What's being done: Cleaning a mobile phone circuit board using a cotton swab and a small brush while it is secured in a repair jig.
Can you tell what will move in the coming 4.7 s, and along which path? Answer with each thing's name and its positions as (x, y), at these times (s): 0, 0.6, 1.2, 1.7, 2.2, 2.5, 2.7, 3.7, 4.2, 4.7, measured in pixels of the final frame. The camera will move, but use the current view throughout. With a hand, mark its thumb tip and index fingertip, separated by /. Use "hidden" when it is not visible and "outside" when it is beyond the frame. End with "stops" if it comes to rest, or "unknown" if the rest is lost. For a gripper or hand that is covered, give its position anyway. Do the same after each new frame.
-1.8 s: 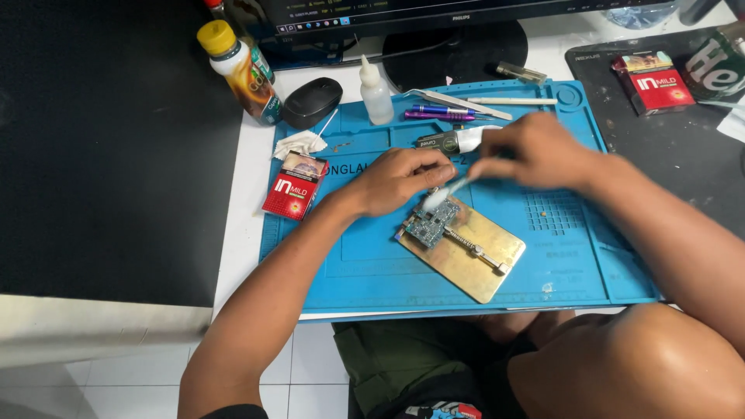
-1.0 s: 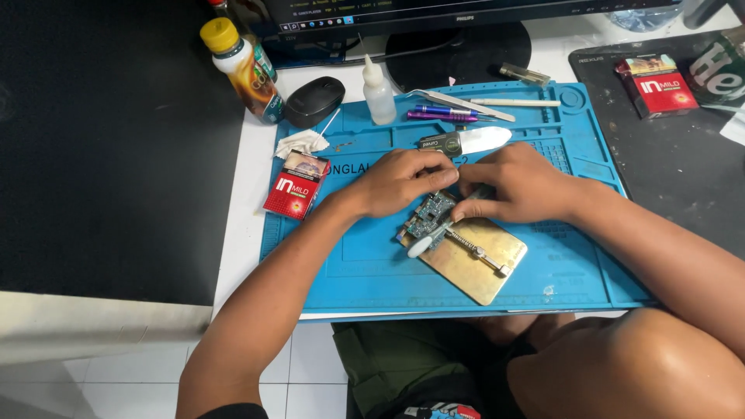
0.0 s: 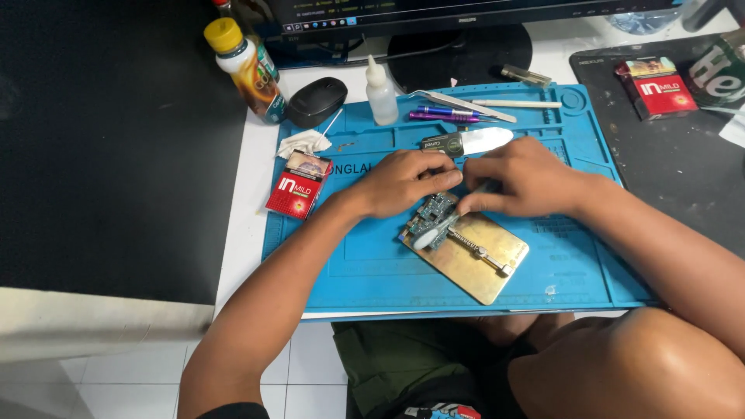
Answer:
white and pale green toothbrush: (455, 216) (477, 171) (457, 211) (459, 211) (475, 179) (463, 198) (480, 169) (457, 214) (469, 190) (480, 168)
right hand: (457, 204)/(478, 188) (477, 171)/(496, 161) (462, 200)/(482, 187) (462, 197)/(483, 185) (477, 174)/(497, 164) (465, 188)/(486, 179) (481, 165)/(502, 155) (460, 200)/(479, 184) (472, 185)/(488, 172) (479, 168)/(500, 158)

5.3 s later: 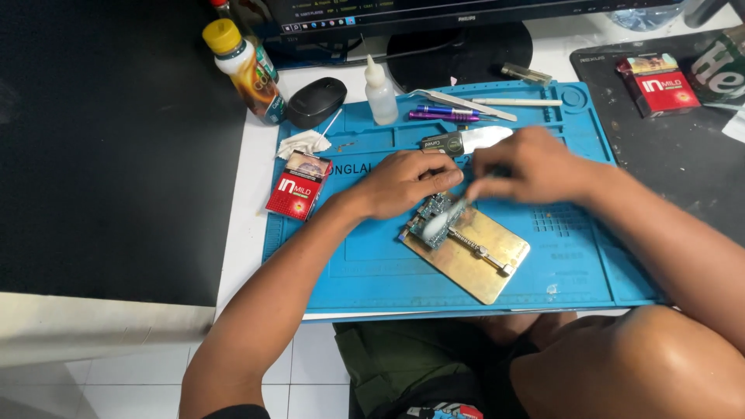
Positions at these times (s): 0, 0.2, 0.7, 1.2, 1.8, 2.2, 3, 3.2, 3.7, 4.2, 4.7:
white and pale green toothbrush: (462, 204) (468, 186) (458, 216) (459, 208) (472, 185) (475, 180) (466, 195) (467, 193) (460, 215) (468, 198) (480, 180)
right hand: (465, 194)/(485, 181) (474, 177)/(494, 169) (461, 200)/(481, 189) (463, 197)/(480, 186) (473, 174)/(496, 165) (476, 176)/(494, 167) (469, 190)/(489, 176) (472, 187)/(490, 173) (462, 202)/(482, 186) (471, 192)/(490, 178) (479, 177)/(497, 166)

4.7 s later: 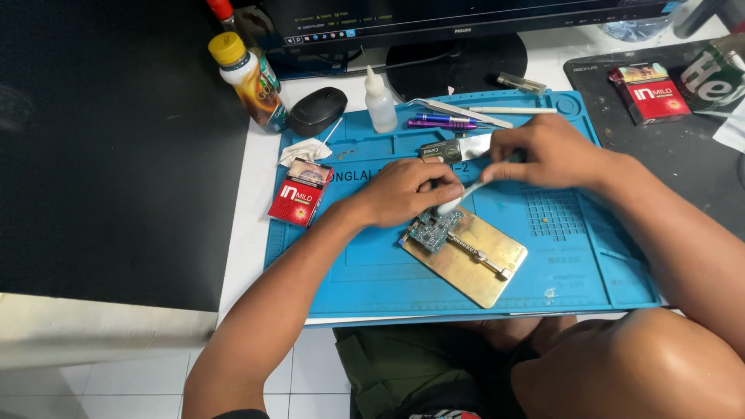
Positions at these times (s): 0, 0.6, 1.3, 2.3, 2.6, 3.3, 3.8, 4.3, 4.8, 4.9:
white and pale green toothbrush: (476, 185) (459, 223) (472, 194) (460, 220) (464, 207) (477, 185) (475, 186) (464, 212) (474, 196) (481, 181)
left hand: (463, 187)/(458, 195) (464, 188)/(456, 196) (464, 188)/(458, 197) (463, 190)/(453, 197) (464, 189)/(456, 195) (463, 190)/(456, 196) (460, 180)/(462, 191) (416, 259)/(459, 194) (409, 261)/(461, 190) (410, 261)/(460, 191)
right hand: (475, 182)/(493, 172) (460, 210)/(481, 195) (476, 188)/(494, 174) (461, 213)/(477, 193) (469, 201)/(485, 186) (474, 187)/(493, 176) (475, 182)/(496, 169) (469, 201)/(487, 187) (474, 192)/(493, 182) (482, 182)/(500, 170)

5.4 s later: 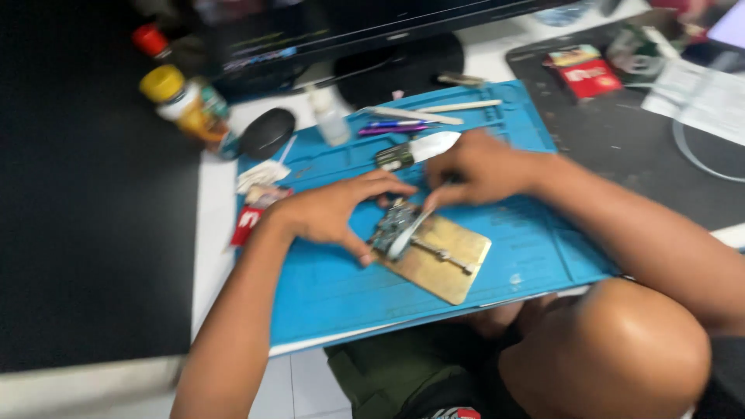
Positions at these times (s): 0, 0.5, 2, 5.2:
white and pale green toothbrush: (420, 219) (424, 219) (418, 146) (375, 257)
left hand: (371, 269)/(412, 194) (373, 268)/(414, 195) (390, 228)/(396, 147) (365, 292)/(359, 263)
right hand: (425, 205)/(444, 187) (427, 209)/(446, 191) (432, 146)/(442, 143) unknown

